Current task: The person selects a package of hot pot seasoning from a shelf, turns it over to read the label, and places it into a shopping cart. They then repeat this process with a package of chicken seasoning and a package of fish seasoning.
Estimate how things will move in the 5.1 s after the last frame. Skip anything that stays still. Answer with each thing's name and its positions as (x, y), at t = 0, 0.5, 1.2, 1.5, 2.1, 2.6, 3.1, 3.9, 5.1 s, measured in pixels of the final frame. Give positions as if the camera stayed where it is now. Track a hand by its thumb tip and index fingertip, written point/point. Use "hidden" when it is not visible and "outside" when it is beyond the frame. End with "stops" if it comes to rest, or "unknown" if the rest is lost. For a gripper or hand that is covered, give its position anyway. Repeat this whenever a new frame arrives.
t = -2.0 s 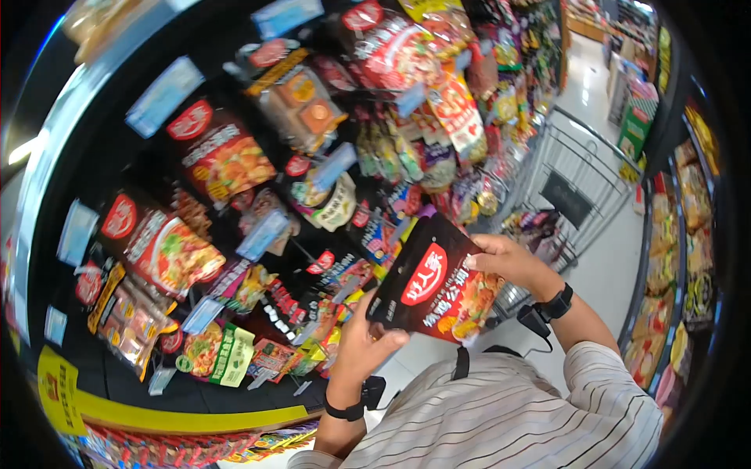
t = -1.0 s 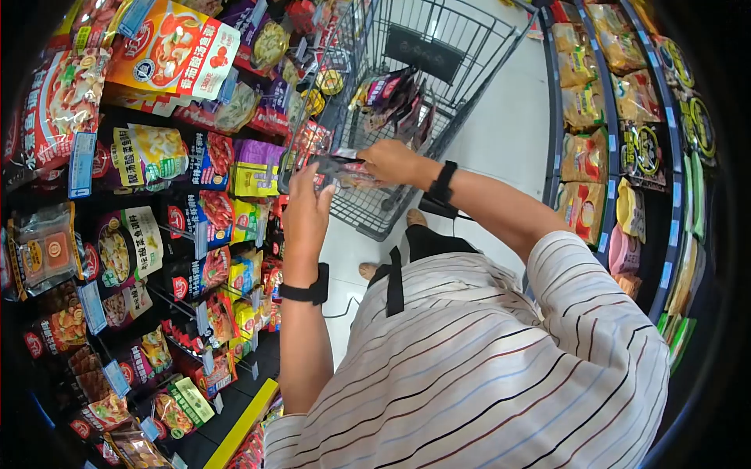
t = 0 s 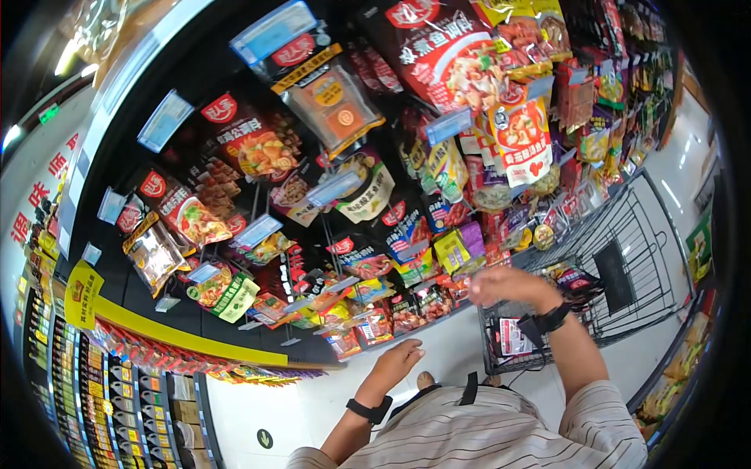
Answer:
bunch of red and black chicken seasoning packets: (248, 137) (242, 140) (261, 126) (254, 133) (257, 136) (257, 148) (262, 162) (280, 186) (542, 279)
left hand: (422, 353)/(418, 343) (364, 352)/(364, 343) (346, 352)/(347, 344) (345, 355)/(345, 346) (347, 361)/(347, 352) (350, 360)/(351, 352) (353, 357)/(355, 350) (357, 354)/(359, 347) (420, 361)/(420, 356)
right hand: (476, 289)/(475, 296) (230, 141)/(261, 107) (237, 116)/(267, 94) (228, 118)/(264, 91) (227, 102)/(242, 93) (220, 97)/(224, 102) (213, 106)/(218, 112) (235, 128)/(241, 130) (559, 269)/(556, 270)

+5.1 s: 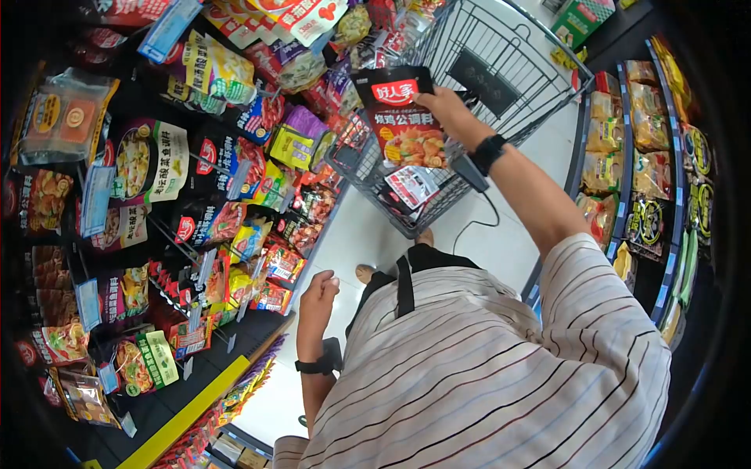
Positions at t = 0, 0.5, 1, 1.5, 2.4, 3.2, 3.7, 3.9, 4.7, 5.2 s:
bunch of red and black chicken seasoning packets: (401, 117) (398, 127) (390, 148) (383, 155) stops
purple and cream fish seasoning pouch: hidden (471, 143) (471, 143) (472, 141) (511, 124) (300, 237) (277, 226) (272, 203) (257, 228) (252, 238)
left hand: (334, 281)/(331, 274) (347, 288)/(343, 283) (362, 267)/(356, 265) (375, 250)/(367, 248) (358, 245)/(350, 237) (225, 258)/(243, 228) (216, 251)/(233, 240) (217, 248)/(225, 231) (219, 267)/(226, 251) (223, 283)/(229, 263)
right hand: (414, 96)/(413, 99) (398, 141)/(399, 141) (406, 160)/(404, 161) (484, 121)/(486, 125) (527, 114)/(527, 119) (278, 222)/(257, 212) (279, 160)/(251, 136) (297, 134)/(276, 152) (279, 216)/(279, 228) (269, 229)/(268, 238)

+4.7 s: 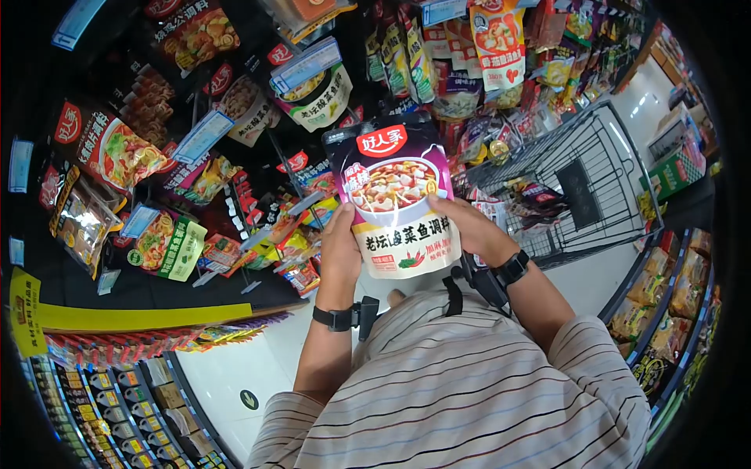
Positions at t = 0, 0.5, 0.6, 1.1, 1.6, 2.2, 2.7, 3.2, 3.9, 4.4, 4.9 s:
purple and cream fish seasoning pouch: (393, 197) (380, 202) (378, 203) (378, 208) (377, 210) (368, 214) (327, 217) (310, 211) (292, 200) (283, 194) (277, 186)
blue price tag holder: (203, 136) (203, 136) (203, 136) (203, 136) (203, 136) (203, 136) (203, 136) (203, 136) (201, 141) (185, 142) (194, 132)
left hand: (349, 204)/(360, 197) (339, 220)/(350, 209) (339, 221)/(350, 210) (337, 228)/(347, 215) (337, 232)/(346, 221) (329, 230)/(342, 221) (274, 228)/(294, 218) (253, 223)/(271, 212) (184, 181)/(196, 163) (161, 184)/(177, 152) (161, 184)/(179, 150)
right hand: (431, 197)/(416, 206) (417, 201)/(400, 210) (416, 201)/(400, 210) (415, 199)/(397, 214) (414, 195)/(393, 208) (408, 202)/(390, 215) (360, 196)/(352, 203) (338, 169)/(339, 178) (318, 163)/(313, 173) (295, 161)/(294, 173) (283, 149)/(282, 161)

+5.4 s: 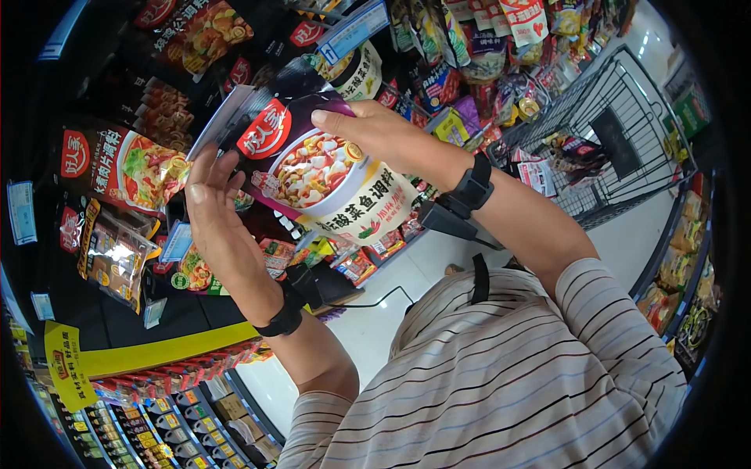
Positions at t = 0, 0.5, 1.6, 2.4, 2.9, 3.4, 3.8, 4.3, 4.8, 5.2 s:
purple and cream fish seasoning pouch: (319, 162) (292, 142) (274, 108) (271, 104) (277, 104) (277, 104) (277, 104) (277, 104) (274, 107) (279, 119)
blue price tag holder: (219, 122) (210, 129) (237, 131) stops
left hand: (193, 186)/(206, 150) (190, 191)/(199, 155) (278, 212)/(287, 191) (332, 238)/(340, 226) (372, 233)/(379, 223) (632, 323)/(644, 294) (647, 344)/(673, 310) (270, 156)/(275, 150) (260, 138)/(258, 133) (255, 145)/(264, 137)
right hand: (317, 123)/(322, 138) (277, 97)/(281, 113) (271, 85)/(277, 92) (279, 76)/(288, 77) (361, 123)/(361, 132) (544, 165)/(534, 174) (538, 171)/(529, 180) (359, 109)/(351, 104) (303, 105)/(310, 100) (294, 99)/(288, 106)

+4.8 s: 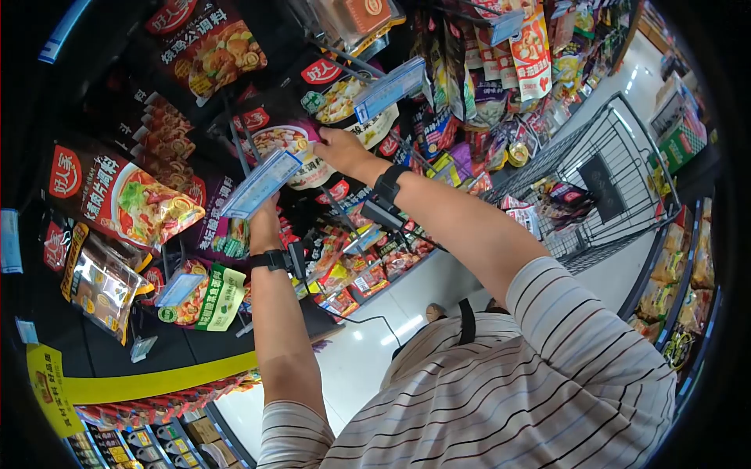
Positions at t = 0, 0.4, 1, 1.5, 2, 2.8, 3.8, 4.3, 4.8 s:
purple and cream fish seasoning pouch: (282, 145) (289, 161) (304, 196) (327, 223) (323, 227) (322, 253) (280, 168) (280, 152) (285, 153)
left hand: (264, 177)/(260, 168) (259, 184)/(268, 175) (266, 226)/(275, 214) (281, 257)/(287, 237) (276, 262)/(284, 242) (269, 263)/(295, 245) (246, 187)/(252, 182) (268, 183)/(266, 177) (413, 257)/(398, 247)
right hand: (313, 147)/(319, 142) (310, 144)/(301, 149) (341, 174)/(324, 177) (372, 199)/(350, 201) (369, 207)/(348, 206) (362, 260)/(356, 265) (418, 216)/(409, 216) (525, 244)/(515, 248) (590, 230)/(581, 235)

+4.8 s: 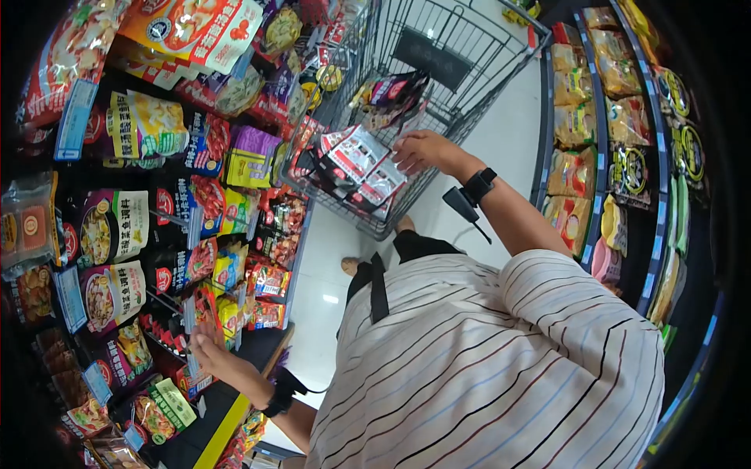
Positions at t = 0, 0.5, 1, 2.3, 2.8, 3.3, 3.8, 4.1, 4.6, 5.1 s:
dark purple fish seasoning packet: (393, 91) (393, 91) (393, 91) (384, 96) (390, 91) (366, 108) (289, 320) (263, 344) (251, 334) (246, 336)
left hand: (199, 337)/(197, 324) (270, 299)/(270, 290) (293, 292)/(295, 287) (314, 288)/(318, 286) (309, 299)/(311, 292) (286, 253)/(265, 227) (272, 349)/(276, 310) (248, 371)/(257, 341) (237, 379)/(247, 355) (231, 379)/(239, 355)
right hand: (400, 143)/(396, 151) (423, 99)/(422, 101) (401, 85)/(399, 91) (386, 74)/(383, 73) (388, 62)/(379, 46) (438, 46)/(375, 8) (253, 387)/(182, 344) (171, 344)/(154, 331) (251, 310)/(250, 314) (241, 307)/(244, 317)

